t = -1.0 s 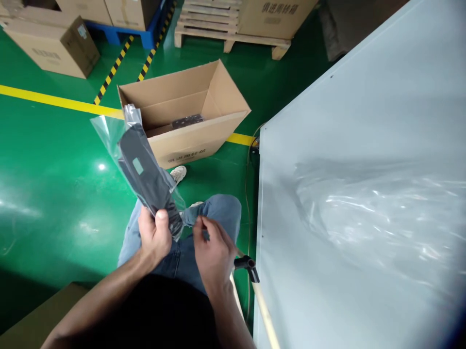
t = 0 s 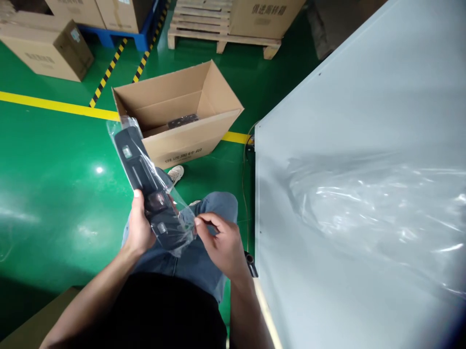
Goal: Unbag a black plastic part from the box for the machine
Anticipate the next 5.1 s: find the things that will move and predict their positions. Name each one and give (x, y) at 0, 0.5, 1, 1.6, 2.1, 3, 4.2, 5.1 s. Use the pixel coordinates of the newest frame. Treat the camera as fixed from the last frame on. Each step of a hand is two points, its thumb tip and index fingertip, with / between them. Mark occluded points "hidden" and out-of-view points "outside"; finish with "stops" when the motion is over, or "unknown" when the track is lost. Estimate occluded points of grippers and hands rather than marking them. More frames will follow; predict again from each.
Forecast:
long black plastic part: (151, 189) (157, 190) (167, 200) (181, 221) (181, 228) (188, 225) (154, 189) (178, 234)
clear plastic bag: (154, 187) (160, 190) (172, 202) (185, 219) (193, 227) (206, 220) (168, 202) (193, 229)
left hand: (136, 184)/(166, 192) (145, 185)/(170, 194) (159, 193)/(178, 208) (183, 221)/(176, 236) (179, 221)/(176, 236) (191, 223)/(195, 222) (157, 179)/(165, 189) (182, 214)/(189, 230)
right hand: (196, 217)/(193, 226) (188, 215)/(188, 207) (193, 216)/(199, 194) (209, 199)/(211, 196) (222, 188)/(222, 200) (251, 193)/(244, 205) (191, 225)/(190, 217) (213, 196)/(210, 193)

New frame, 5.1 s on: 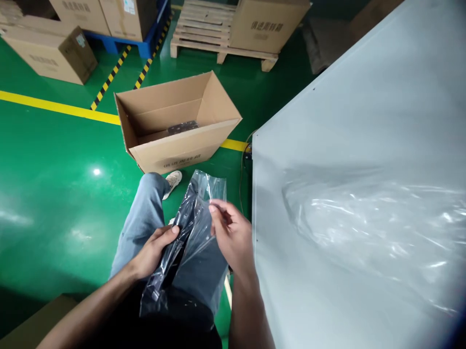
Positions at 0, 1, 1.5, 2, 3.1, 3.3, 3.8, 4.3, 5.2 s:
long black plastic part: (175, 242) (194, 239) (191, 253) (198, 253) (200, 266) (199, 257) (169, 210) (168, 216) (167, 195)
clear plastic bag: (189, 238) (206, 249) (199, 255) (203, 255) (211, 264) (213, 257) (181, 205) (184, 208) (169, 202)
left hand: (180, 222)/(186, 238) (202, 226)/(201, 205) (189, 213)/(191, 220) (189, 235)/(193, 216) (201, 226)/(201, 212) (197, 222)/(190, 208) (166, 188)/(152, 179) (151, 184)/(142, 178) (145, 174)/(132, 181)
right hand: (211, 205)/(207, 201) (211, 221)/(208, 234) (222, 228)/(223, 244) (228, 230)/(225, 243) (234, 233)/(231, 247) (242, 223)/(239, 233) (212, 236)/(220, 216) (240, 223)/(245, 209) (188, 248)/(176, 249)

